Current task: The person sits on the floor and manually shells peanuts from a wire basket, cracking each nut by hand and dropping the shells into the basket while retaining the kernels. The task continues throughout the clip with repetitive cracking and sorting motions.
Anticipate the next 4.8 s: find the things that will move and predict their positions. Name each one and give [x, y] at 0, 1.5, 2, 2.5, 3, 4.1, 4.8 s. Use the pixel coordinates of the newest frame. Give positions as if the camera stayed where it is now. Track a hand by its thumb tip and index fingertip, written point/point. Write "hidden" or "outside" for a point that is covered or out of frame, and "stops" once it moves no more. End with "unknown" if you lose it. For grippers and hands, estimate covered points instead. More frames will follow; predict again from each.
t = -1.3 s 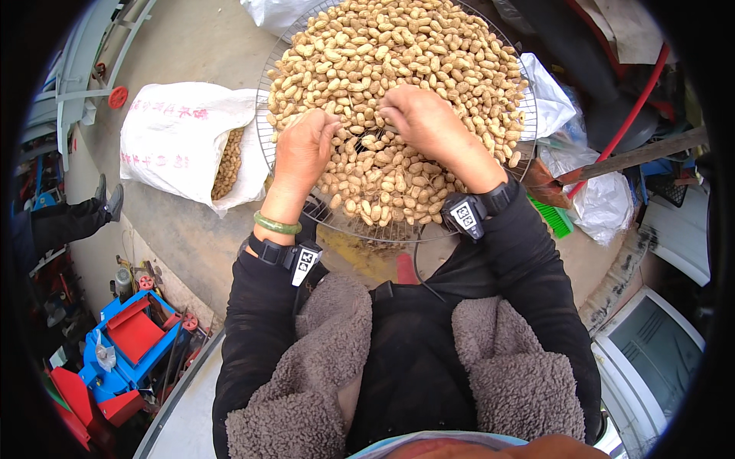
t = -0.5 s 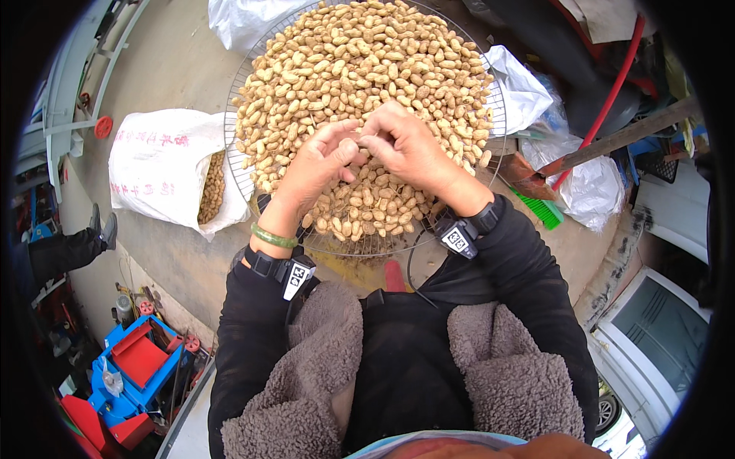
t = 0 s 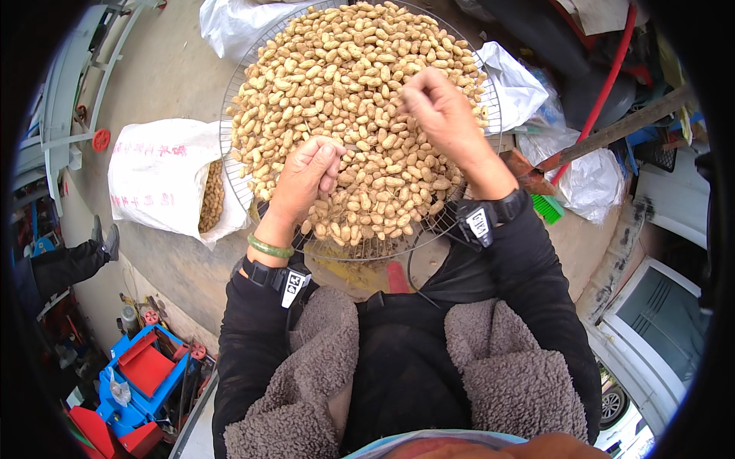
left hand: [330, 145]/[344, 154] [363, 187]/[364, 182] [339, 224]/[336, 201] [340, 218]/[341, 200] [337, 222]/[337, 192] [331, 155]/[345, 180] [323, 160]/[330, 169]
right hand: [405, 94]/[409, 103] [406, 182]/[404, 180] [382, 190]/[370, 185] [375, 207]/[371, 204] [364, 216]/[358, 215] [348, 170]/[349, 163] [351, 164]/[348, 181]

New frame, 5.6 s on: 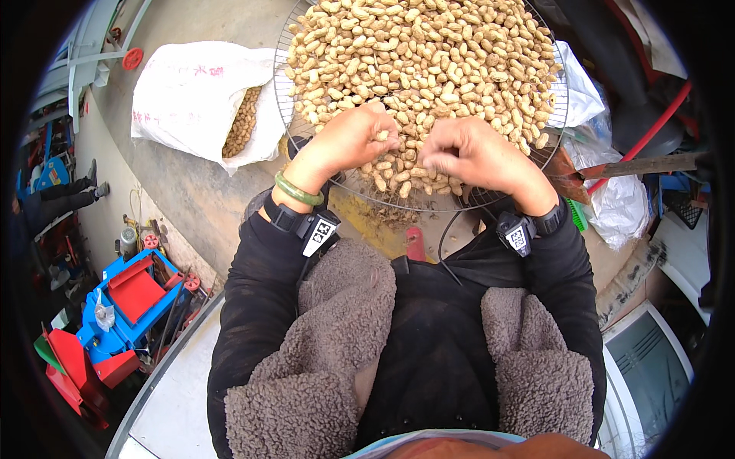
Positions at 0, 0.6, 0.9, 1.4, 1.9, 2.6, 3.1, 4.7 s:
small bunch of peanuts: [382, 135] [350, 93] [336, 89] hidden hidden hidden hidden hidden
left hand: [396, 144]/[390, 135] [339, 72]/[372, 73] [332, 67]/[351, 60] [347, 83]/[351, 67] [375, 82]/[373, 80] [390, 80]/[388, 80] [377, 70]/[371, 70] [347, 108]/[337, 92]
right hand: [429, 169]/[427, 165] [412, 121]/[416, 120] [394, 169]/[382, 166] [397, 167]/[386, 161] [432, 88]/[433, 82] [399, 77]/[395, 69] [423, 68]/[410, 65] [412, 231]/[409, 223]

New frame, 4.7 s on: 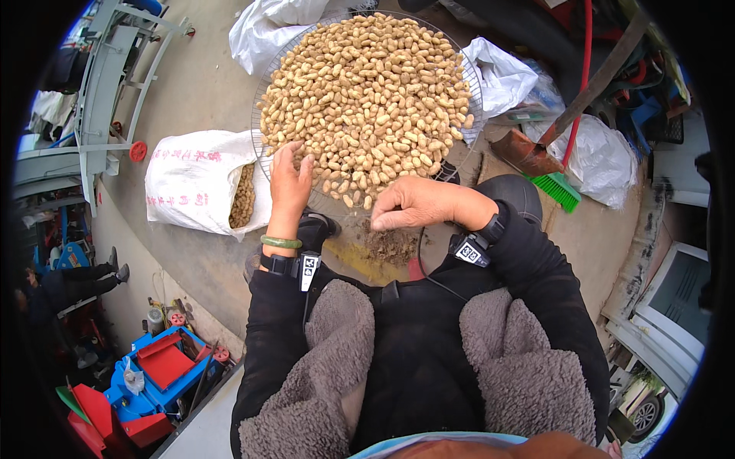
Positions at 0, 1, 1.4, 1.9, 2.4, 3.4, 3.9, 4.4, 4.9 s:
peanut in shell: hidden hidden hidden hidden [376, 192] [349, 167] hidden hidden hidden
left hand: [312, 156]/[302, 145] [335, 164]/[328, 155] [338, 167]/[329, 152] [340, 178]/[338, 174] [365, 192]/[365, 187] [341, 167]/[356, 161] [344, 184]/[341, 176] [340, 160]/[336, 161] [330, 159]/[326, 162]
right hand: [378, 230]/[378, 228] [400, 127]/[372, 108] [380, 171]/[368, 156] [397, 150]/[389, 148] [402, 163]/[395, 161] [390, 162]/[388, 158] [391, 159]/[387, 150] [386, 148]/[391, 144] [374, 130]/[378, 129]

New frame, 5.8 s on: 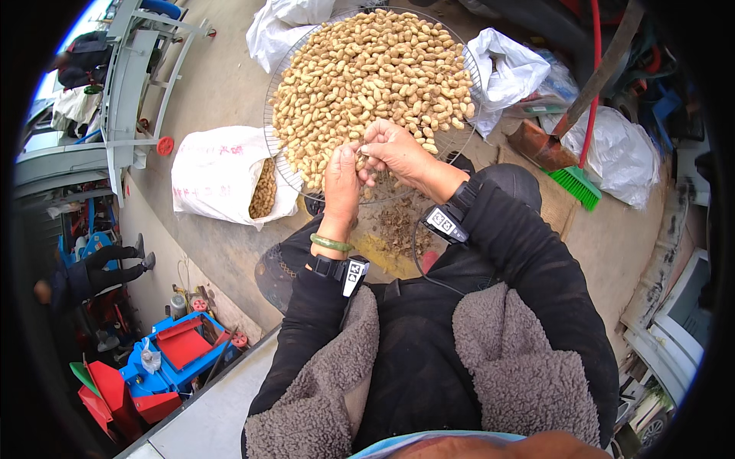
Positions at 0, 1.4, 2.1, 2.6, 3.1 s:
left hand: [348, 148]/[361, 147] [346, 142]/[358, 150] [362, 160]/[363, 157] [359, 168]/[353, 162] [337, 180]/[324, 174]
right hand: [363, 148]/[365, 141] [380, 141]/[384, 147] [403, 140]/[396, 137] [400, 144]/[395, 137] [400, 149]/[399, 143]

